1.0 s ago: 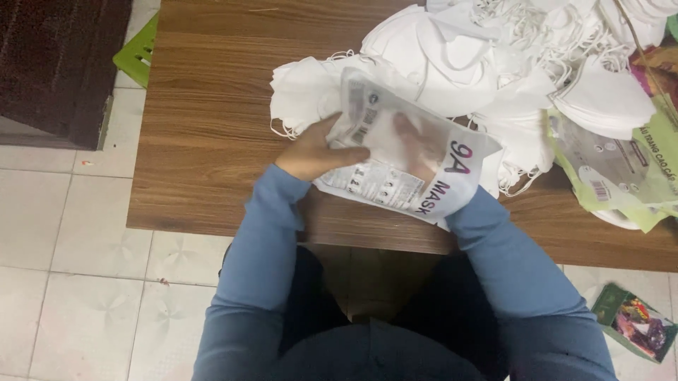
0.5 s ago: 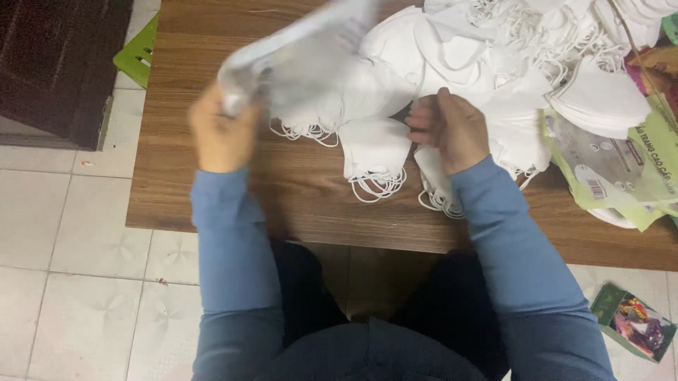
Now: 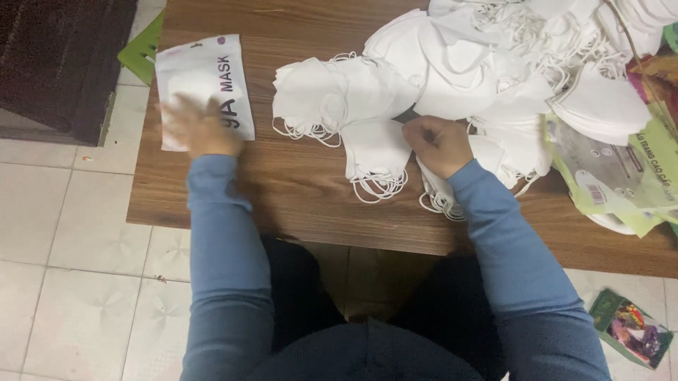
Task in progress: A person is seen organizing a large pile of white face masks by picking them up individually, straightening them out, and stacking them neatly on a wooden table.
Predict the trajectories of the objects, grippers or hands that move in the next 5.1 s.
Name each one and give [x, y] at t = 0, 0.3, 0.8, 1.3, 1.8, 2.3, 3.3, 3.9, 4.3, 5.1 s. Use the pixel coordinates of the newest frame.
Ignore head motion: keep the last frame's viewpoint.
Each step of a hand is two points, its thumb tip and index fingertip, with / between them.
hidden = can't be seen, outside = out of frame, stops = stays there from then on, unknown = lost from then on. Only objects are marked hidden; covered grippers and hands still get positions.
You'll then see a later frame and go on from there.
stack of white face masks: [308, 95] [315, 89] [311, 87] [390, 105] [410, 141] stops
white face mask: hidden hidden hidden hidden [348, 94] [348, 94] [361, 97] [345, 94] stops
white face mask: hidden hidden hidden hidden hidden hidden hidden [411, 139] [374, 131] [340, 103]
left hand: [226, 121]/[219, 97] [304, 82]/[269, 70] [322, 85]/[292, 74] [380, 103]/[372, 78] [382, 99]/[358, 74] [337, 124]/[342, 111] [324, 99]/[327, 94] [397, 148]/[383, 133] [356, 123]/[359, 124] [308, 85]/[319, 78]
right hand: [408, 130]/[408, 130] [411, 138]/[409, 133] [393, 147]/[403, 121] [415, 139]/[426, 118] [509, 131]/[507, 115] [470, 124]/[463, 113] [468, 121]/[471, 101] [426, 147]/[428, 111] [434, 142]/[418, 109] [417, 139]/[416, 92]

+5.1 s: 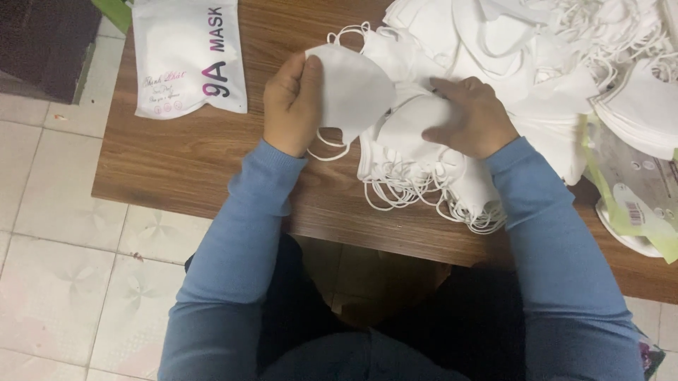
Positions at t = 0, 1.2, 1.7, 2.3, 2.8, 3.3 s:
white face mask: [350, 90] [410, 137] [352, 82] [373, 100] [399, 132] [390, 116]
white face mask: [417, 125] [421, 138] [354, 83] [375, 100] [405, 133] [392, 116]
white face mask: hidden hidden [424, 120] [447, 132] [419, 136] [396, 116]
left hand: [313, 65]/[326, 58] [388, 111]/[398, 97] [320, 67]/[327, 52] [348, 83]/[358, 66] [382, 103]/[394, 93] [364, 95]/[374, 72]
right hand: [430, 137]/[433, 83] [417, 147]/[429, 136] [436, 138]/[451, 93] [472, 129]/[471, 117] [441, 130]/[443, 129] [438, 129]/[449, 117]

